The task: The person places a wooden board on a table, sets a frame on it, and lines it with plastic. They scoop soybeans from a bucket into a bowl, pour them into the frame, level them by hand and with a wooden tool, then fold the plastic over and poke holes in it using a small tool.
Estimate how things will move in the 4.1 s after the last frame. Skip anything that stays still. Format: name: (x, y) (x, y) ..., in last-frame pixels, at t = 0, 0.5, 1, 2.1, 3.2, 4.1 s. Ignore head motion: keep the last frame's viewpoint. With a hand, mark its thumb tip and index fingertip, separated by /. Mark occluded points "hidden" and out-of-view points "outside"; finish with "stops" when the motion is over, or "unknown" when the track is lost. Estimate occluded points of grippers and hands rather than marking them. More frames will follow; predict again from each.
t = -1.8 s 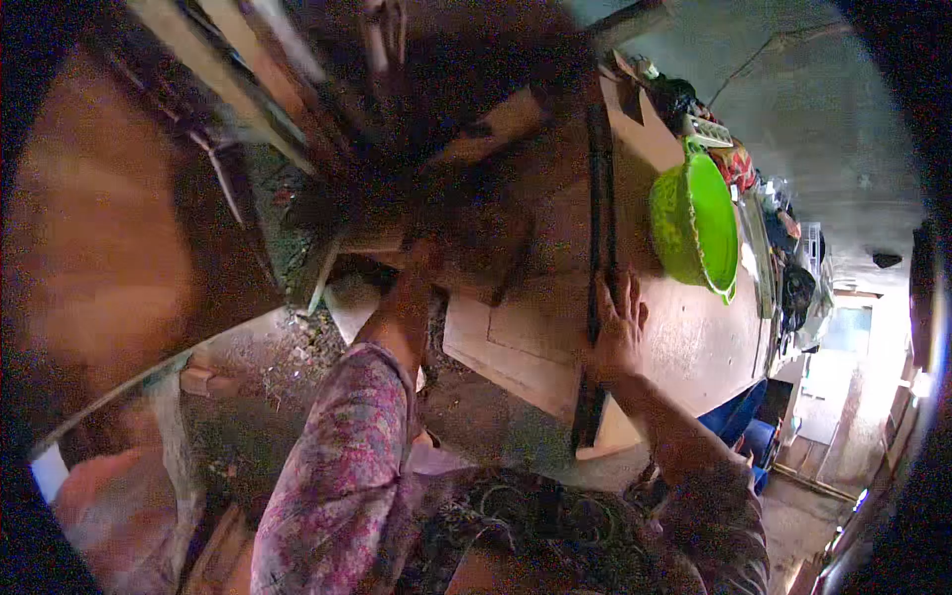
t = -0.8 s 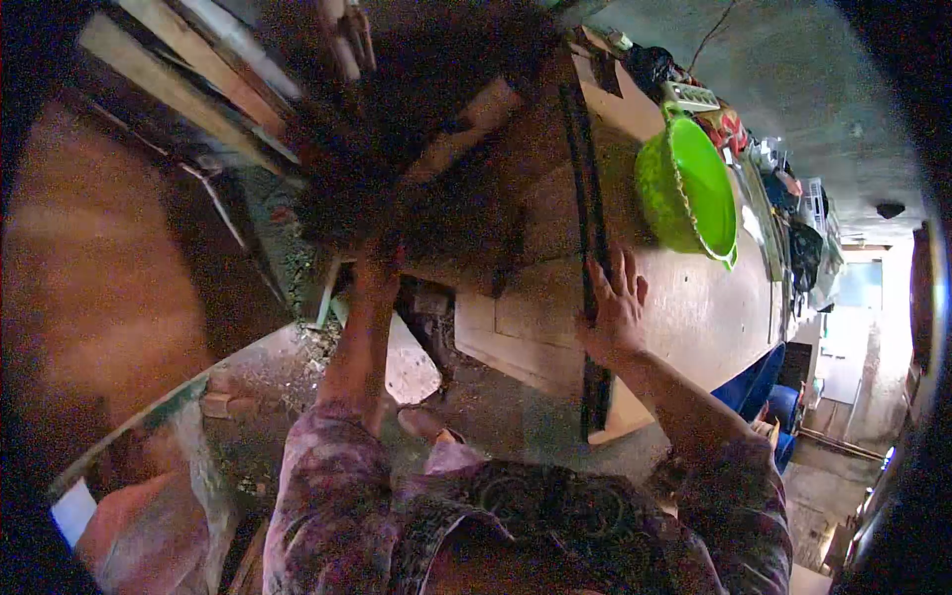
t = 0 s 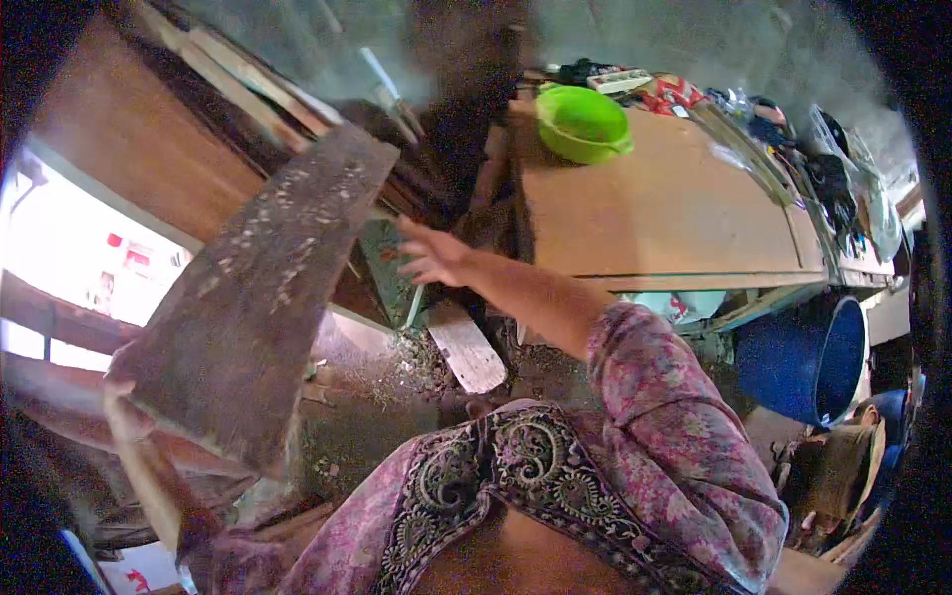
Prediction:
dark wooden board: (253, 297) (506, 301) (685, 262) (703, 246) (693, 240) (693, 240)
rectangular wooden frame: (747, 152) (747, 152) (747, 152) (747, 156) (712, 210) (709, 217)
left hand: (123, 373)/(137, 333) (146, 447)/(157, 403) (598, 251)/(567, 212) (705, 231)/(697, 196) (683, 201)/(674, 198) (669, 202)/(660, 198)
right hand: (407, 215)/(410, 217) (709, 261)/(687, 241) (767, 280)/(761, 282) (783, 198)/(782, 186) (767, 230)/(761, 219) (749, 172)/(747, 152)

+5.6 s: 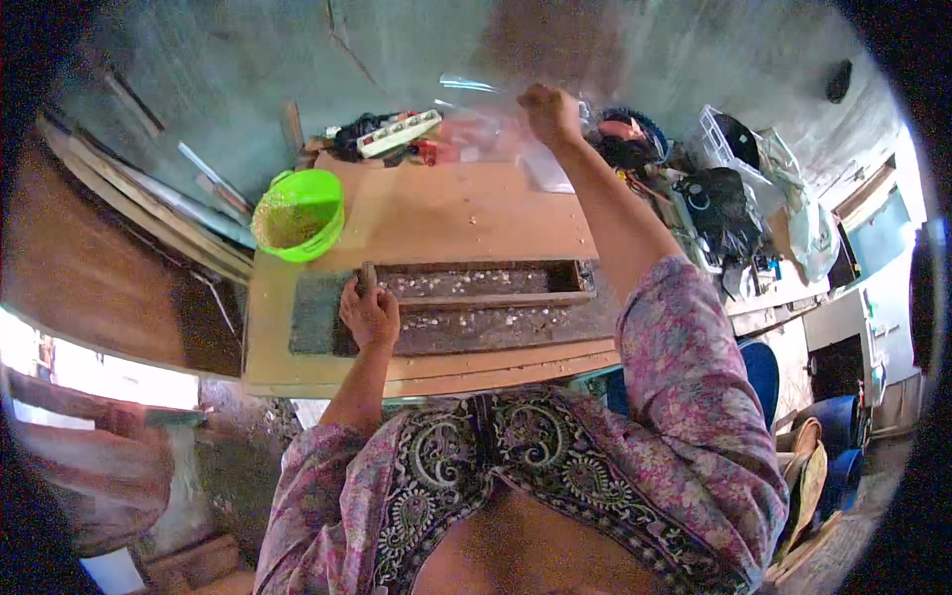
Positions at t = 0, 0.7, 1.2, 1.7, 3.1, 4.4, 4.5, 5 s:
clear plastic sheet: (483, 119) (480, 148) (483, 156) (494, 175) (484, 157) (485, 302) stops
left hand: (390, 291)/(374, 278) (462, 93)/(458, 85) (419, 135)/(420, 123) (460, 173)/(448, 158) (430, 134)/(417, 134) (416, 315)/(413, 299) (414, 326)/(411, 298) (372, 289)/(358, 269)
right hand: (524, 91)/(529, 94) (467, 168)/(494, 122) (543, 142)/(556, 144) (536, 161)/(543, 159) (575, 110)/(572, 101) (581, 277)/(574, 266) (582, 266)/(578, 254) (581, 275)/(594, 257)

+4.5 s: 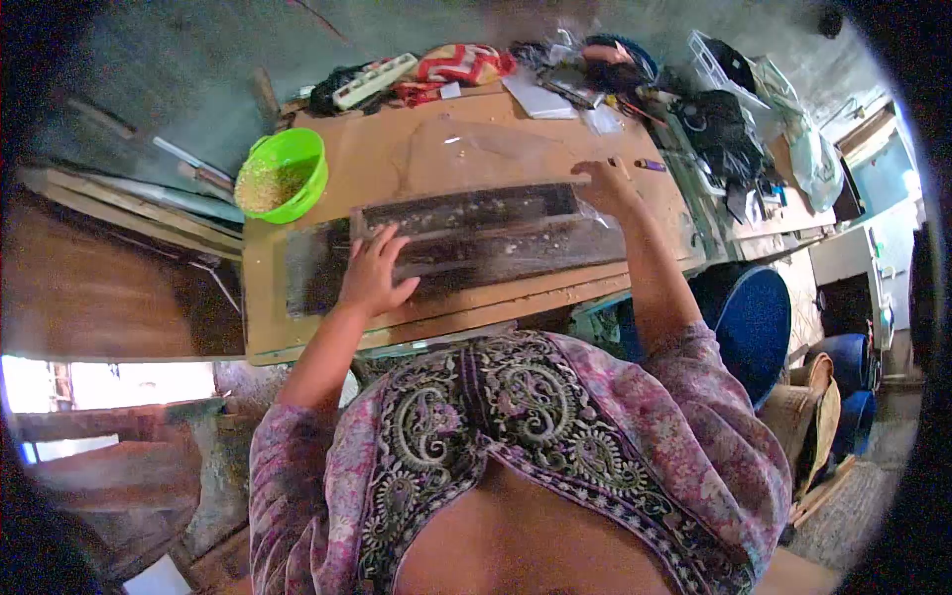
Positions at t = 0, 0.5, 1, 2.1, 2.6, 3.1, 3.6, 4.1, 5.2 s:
clear plastic sheet: (483, 228) (478, 227) (473, 209) (466, 224) (480, 220) (469, 224) (469, 222) (468, 223) (494, 221)
left hand: (409, 264)/(402, 236) (362, 235)/(346, 217) (342, 197)/(339, 201) (326, 204)/(324, 203) (358, 240)/(359, 204) (369, 251)/(369, 215) (382, 261)/(372, 230) (385, 259)/(369, 234) (501, 235)/(502, 185)
right hand: (579, 188)/(574, 176) (580, 198)/(591, 179) (600, 150)/(605, 150) (598, 205)/(591, 197) (595, 215)/(579, 198) (586, 209)/(571, 196) (578, 208)/(572, 201) (576, 204)/(577, 202) (626, 167)/(639, 172)

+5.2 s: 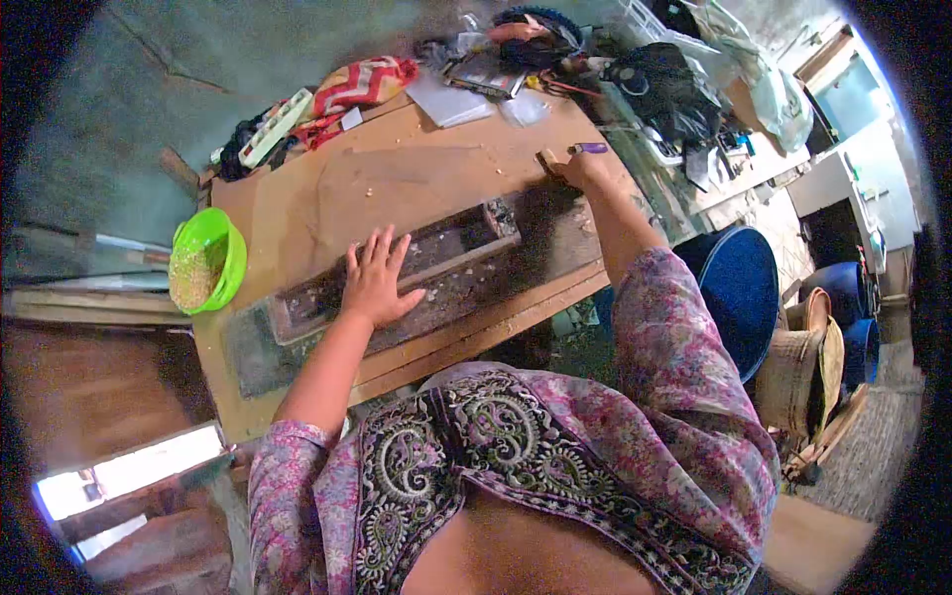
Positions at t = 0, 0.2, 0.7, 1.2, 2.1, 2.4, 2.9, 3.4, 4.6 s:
rectangular wooden frame: (402, 269) (399, 268) (400, 268) (400, 268) (382, 269) (376, 270) (374, 271) (360, 273) (360, 274)
clear plastic sheet: (405, 274) (402, 272) (403, 273) (403, 271) (387, 273) (382, 273) (381, 274) (366, 276) (365, 272)
green plastic colander bowl: (207, 260) (207, 260) (207, 260) (207, 260) (207, 260) (207, 260) (207, 260) (207, 260) (171, 231)
wooden stick tool: (550, 161) (548, 160) (562, 163) (568, 178) (566, 185) (574, 190) (435, 252) (475, 231) (476, 239)
right hand: (558, 160)/(575, 161) (550, 169)/(565, 167) (572, 159)/(577, 166) (594, 228)/(590, 226) (572, 225)/(580, 228) (592, 212)/(601, 214) (476, 284)/(473, 281) (487, 262)/(485, 262) (546, 317)/(561, 292)

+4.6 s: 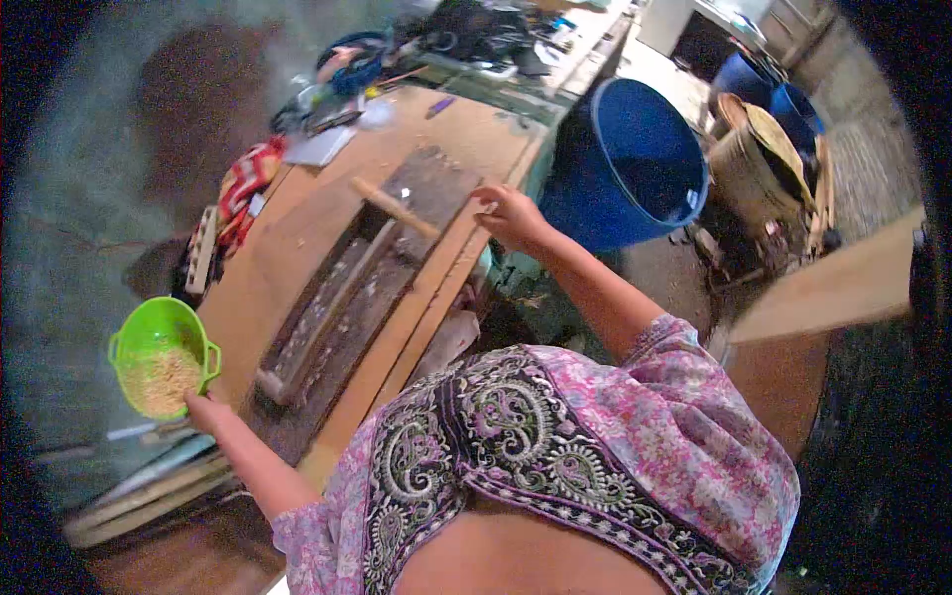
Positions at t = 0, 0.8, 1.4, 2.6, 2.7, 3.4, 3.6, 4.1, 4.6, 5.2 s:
green plastic colander bowl: (164, 357) (679, 187) (662, 177) (593, 166) (604, 170) (568, 177) (567, 168) (574, 177) (643, 116) (665, 123)
left hand: (187, 380)/(191, 381) (651, 190)/(647, 190) (597, 112)/(585, 99) (591, 109)/(586, 102) (591, 109)/(586, 103) (590, 108)/(585, 102) (591, 108)/(586, 102) (591, 106)/(586, 101) (633, 122)/(625, 112) (647, 124)/(646, 122)
right hand: (476, 217)/(476, 195) (711, 199)/(695, 197) (663, 182)/(684, 168) (591, 171)/(594, 166) (597, 176)/(601, 172) (590, 176)/(586, 183) (579, 173)/(579, 174) (594, 183)/(590, 187) (662, 130)/(658, 128) (699, 114)/(684, 110)

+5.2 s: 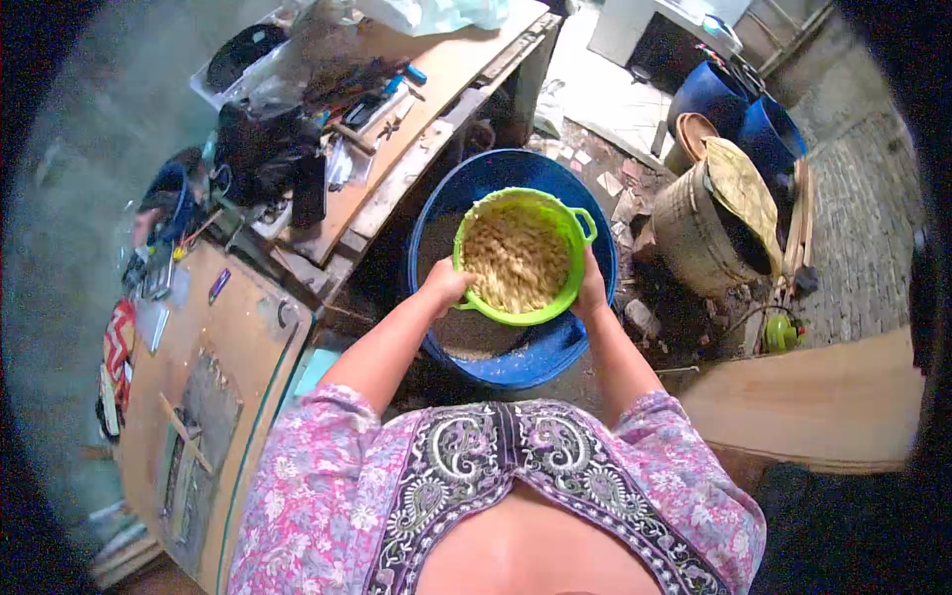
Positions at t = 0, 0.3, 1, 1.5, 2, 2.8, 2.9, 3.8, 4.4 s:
green plastic colander bowl: (521, 256) (514, 232) (225, 518) (204, 539) (184, 522) (177, 520) (172, 524) (167, 557) (170, 565)
left hand: (477, 274)/(482, 263) (466, 265)/(469, 258) (228, 568)/(219, 528) (210, 565)/(196, 529) (188, 549)/(186, 516) (173, 535)/(180, 509) (169, 540)/(172, 511) (166, 572)/(162, 549) (169, 581)/(171, 561)
right hand: (584, 238)/(557, 229) (575, 206)/(557, 197) (235, 503)/(183, 411) (203, 541)/(179, 478) (176, 519)/(167, 466) (163, 510)/(159, 469) (155, 515)/(153, 471) (154, 544)/(144, 510) (156, 552)/(151, 516)

